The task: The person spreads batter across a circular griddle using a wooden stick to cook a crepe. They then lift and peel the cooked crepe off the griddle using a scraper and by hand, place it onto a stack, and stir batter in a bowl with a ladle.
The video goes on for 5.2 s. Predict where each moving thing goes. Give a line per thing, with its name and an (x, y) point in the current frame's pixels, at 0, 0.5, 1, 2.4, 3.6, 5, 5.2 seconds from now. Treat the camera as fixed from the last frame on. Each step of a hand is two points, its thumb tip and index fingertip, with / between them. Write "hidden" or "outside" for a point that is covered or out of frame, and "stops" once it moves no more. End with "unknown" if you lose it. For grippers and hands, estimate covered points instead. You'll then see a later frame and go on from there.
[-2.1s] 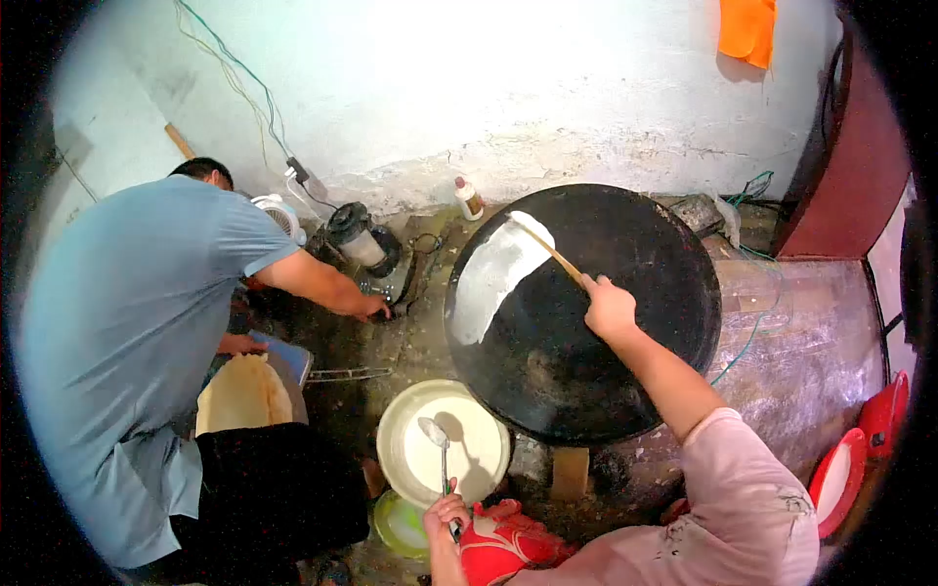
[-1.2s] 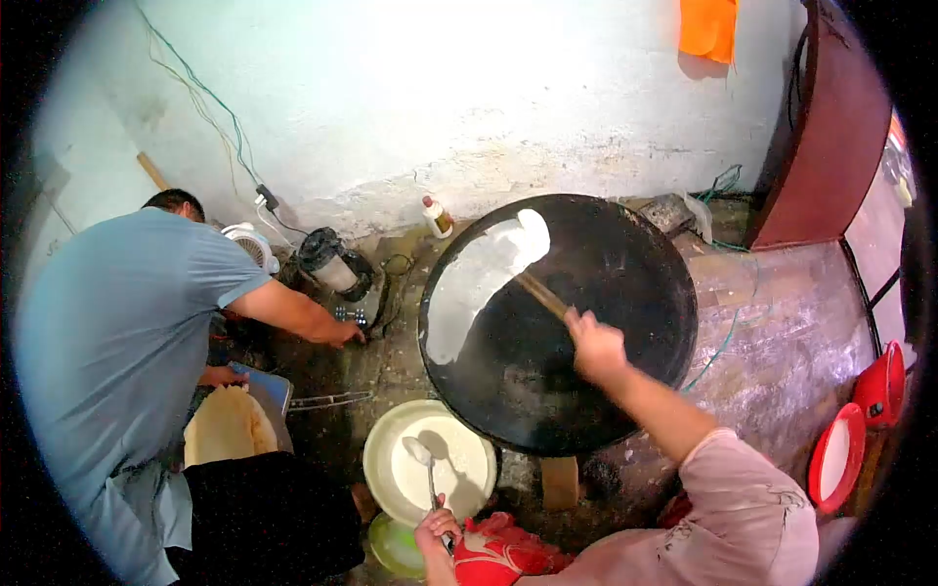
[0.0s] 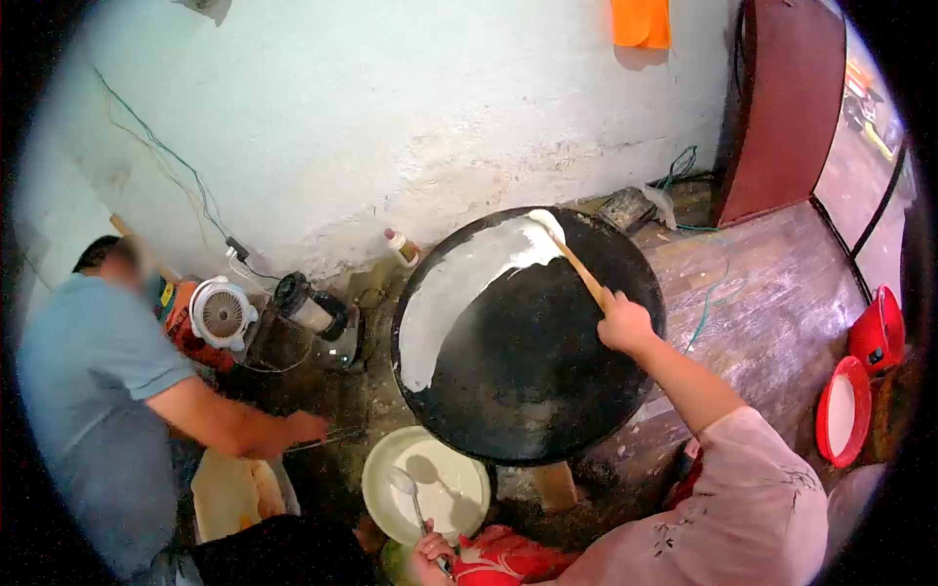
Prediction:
flat wooden spreading stick: (585, 275) (602, 250) (601, 260) (597, 301) (522, 369) (435, 433) (448, 436)
metal ladle: (419, 519) (414, 519) (424, 504) (420, 515) (412, 526) (402, 546) (398, 549)
left hand: (418, 534)/(420, 549) (421, 541)/(417, 550) (434, 529)/(431, 542) (425, 538)/(434, 523) (417, 548)/(425, 535) (407, 565)/(415, 552) (404, 570)/(411, 557)
right hand: (604, 315)/(608, 292) (618, 264)/(612, 251) (624, 271)/(616, 266) (616, 320)/(610, 311) (559, 383)/(553, 373) (480, 481)/(464, 449) (477, 485)/(468, 451)

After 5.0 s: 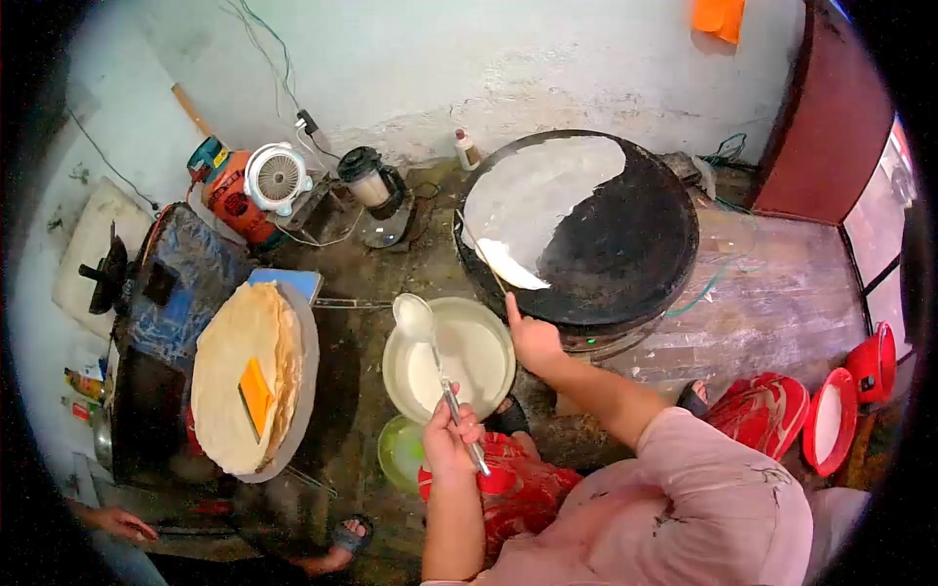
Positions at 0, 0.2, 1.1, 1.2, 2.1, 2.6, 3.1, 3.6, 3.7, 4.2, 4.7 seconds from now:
flat wooden spreading stick: (494, 275) (505, 282) (589, 314) (559, 331) (657, 312) (694, 269) (693, 223) (689, 203) (690, 224) (692, 189) (666, 165)
metal ladle: (441, 377) (436, 380) (440, 382) (444, 380) (465, 373) (480, 356) (490, 344) (492, 333) (495, 328) (497, 320) (488, 324)
left hand: (440, 402)/(453, 386) (436, 407)/(448, 391) (438, 405)/(451, 391) (443, 404)/(455, 389) (461, 393)/(474, 380) (476, 382)/(489, 367) (486, 363)/(497, 351) (488, 354)/(500, 339) (492, 350)/(503, 336) (496, 342)/(505, 329) (486, 348)/(497, 335)
right hand: (523, 334)/(516, 298) (519, 340)/(519, 301) (587, 378)/(602, 338) (578, 380)/(584, 341) (672, 349)/(670, 325) (714, 303)/(706, 280) (715, 252)/(706, 231) (703, 216)/(692, 201) (717, 229)/(704, 214) (714, 204)/(702, 192) (682, 177)/(674, 168)

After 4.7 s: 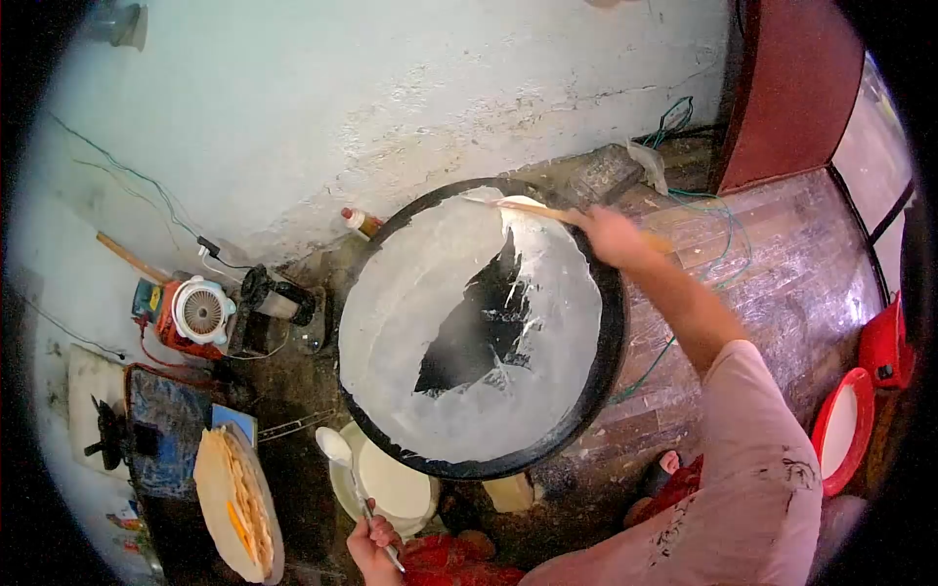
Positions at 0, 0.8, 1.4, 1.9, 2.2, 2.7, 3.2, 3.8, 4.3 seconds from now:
flat wooden spreading stick: (564, 217) (566, 296) (507, 369) (520, 374) (532, 427) (510, 405) (519, 427) (575, 374) (509, 458)
metal ladle: (359, 495) (360, 511) (349, 525) (347, 532) stops
left hand: (361, 519)/(369, 504) (361, 531)/(369, 519) (353, 543)/(360, 533) (351, 549)/(357, 539) stops
right hand: (591, 230)/(578, 216) (586, 308)/(578, 299) (546, 382)/(540, 370) (541, 391)/(534, 377) (564, 437)/(548, 417) (547, 438)/(531, 411) (566, 443)/(549, 420) (597, 388)/(591, 373) (551, 475)/(545, 458)

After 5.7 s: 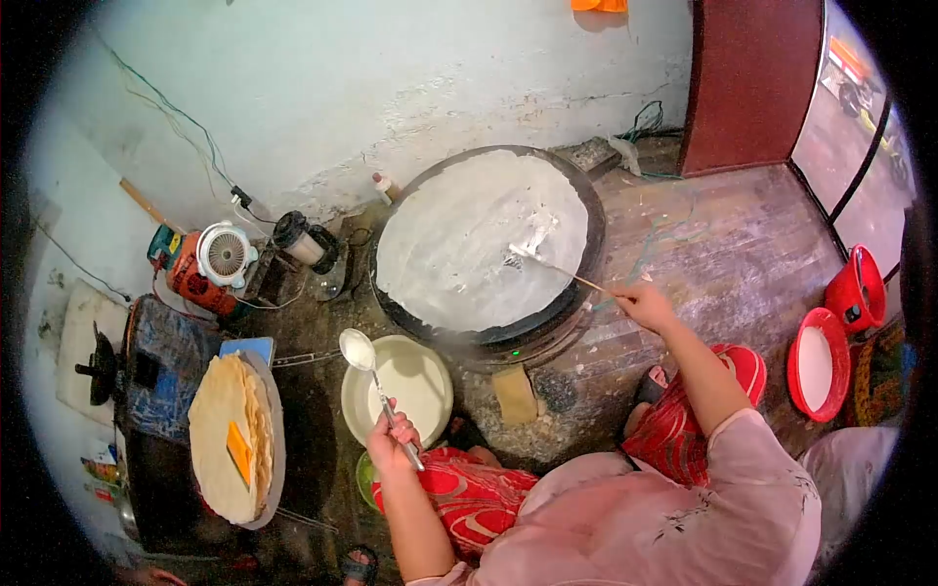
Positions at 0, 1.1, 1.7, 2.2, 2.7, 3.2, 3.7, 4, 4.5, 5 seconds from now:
flat wooden spreading stick: (586, 283) (536, 338) (507, 383) (548, 327) (551, 342) (521, 326) (548, 294) (492, 278) (389, 423) (394, 454)
metal ladle: (381, 394) (378, 399) (361, 420) (365, 415) (375, 409) (359, 417) (420, 425) stops
green plastic brush: hidden hidden hidden hidden hidden hidden (380, 481) (380, 481) (398, 488) (407, 484)
left hand: (381, 412)/(391, 401) (375, 420)/(383, 410) (359, 437)/(365, 427) (365, 433)/(371, 421) (375, 425)/(381, 415) (343, 428)/(358, 424) (408, 457)/(414, 455) (393, 463)/(391, 458) (430, 499)/(411, 503) (430, 515)/(437, 515)
right hand: (619, 297)/(611, 287) (560, 352)/(545, 378) (506, 387)/(501, 378) (559, 338)/(556, 326) (574, 358)/(567, 347) (561, 380)/(552, 327) (578, 343)/(576, 306) (532, 320)/(530, 291) (423, 412)/(402, 407) (404, 446)/(406, 444)

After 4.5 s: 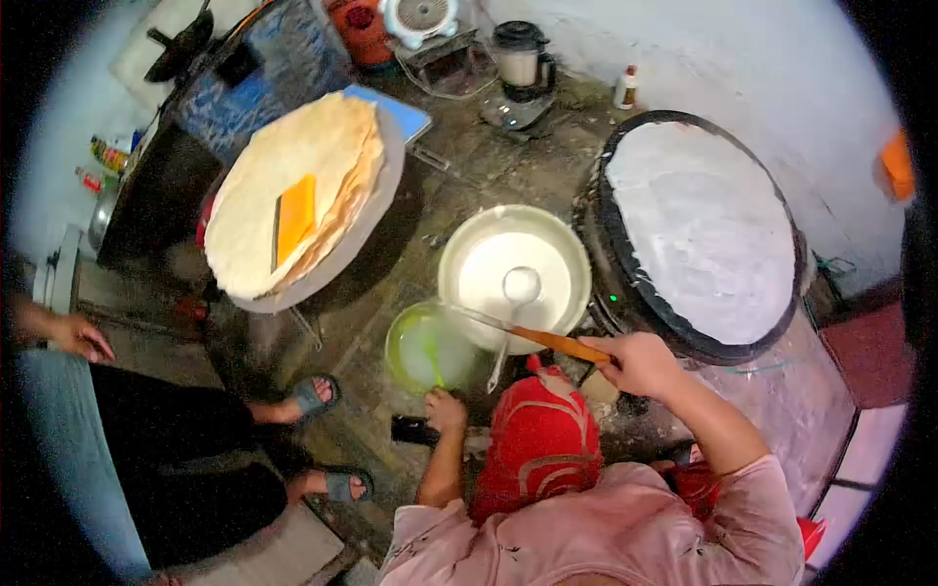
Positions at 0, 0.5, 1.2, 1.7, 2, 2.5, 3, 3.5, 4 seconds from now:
flat wooden spreading stick: (554, 341) (483, 347) (485, 330) (484, 336) (513, 336) (588, 329) (618, 313) stops
green plastic brush: (435, 366) (456, 376) (427, 382) (427, 383) (428, 369) (465, 265) (507, 277) (561, 247) (474, 223)
left hand: (456, 400)/(433, 389) (454, 424)/(457, 426) (437, 404)/(436, 409) (432, 420)/(431, 422) (434, 401)/(437, 409) (458, 304)/(457, 305) (492, 313)/(488, 310) (542, 278)/(538, 283) (477, 249)/(472, 251)
right hand: (606, 364)/(586, 338) (504, 350)/(503, 346) (511, 336)/(497, 331) (517, 340)/(494, 332) (569, 353)/(546, 342) (645, 392)/(641, 373) (664, 392)/(662, 373) stops

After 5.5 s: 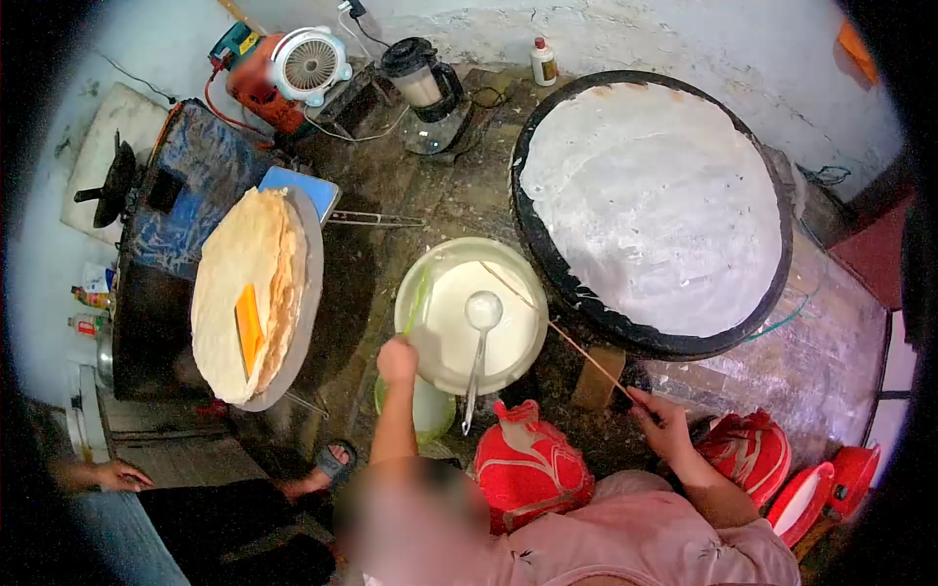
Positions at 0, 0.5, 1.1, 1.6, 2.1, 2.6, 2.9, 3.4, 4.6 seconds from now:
flat wooden spreading stick: (572, 341) (555, 334) (537, 406) (512, 415) (503, 410) (503, 410) hidden hidden hidden
green plastic brush: (415, 308) (483, 295) (409, 398) (404, 421) (428, 437) (428, 437) (428, 437) hidden hidden
orange plastic scraper: (248, 330) (248, 330) (248, 330) (248, 330) (248, 330) (248, 321) (246, 312) (503, 365) (756, 131)
left hand: (407, 343)/(407, 340) (463, 327)/(462, 319) (421, 432)/(427, 431) (427, 446)/(427, 441) (442, 450)/(433, 440) (256, 353)/(236, 348) (254, 340)/(250, 346) (462, 456)/(454, 449) (564, 401)/(552, 375)
right hand: (636, 414)/(634, 393) (631, 408)/(629, 388) (621, 423)/(620, 410) (603, 430)/(604, 404) (546, 409)/(550, 365) (614, 436)/(611, 425) (608, 442)/(607, 431) (601, 454)/(607, 433) (777, 143)/(785, 123)

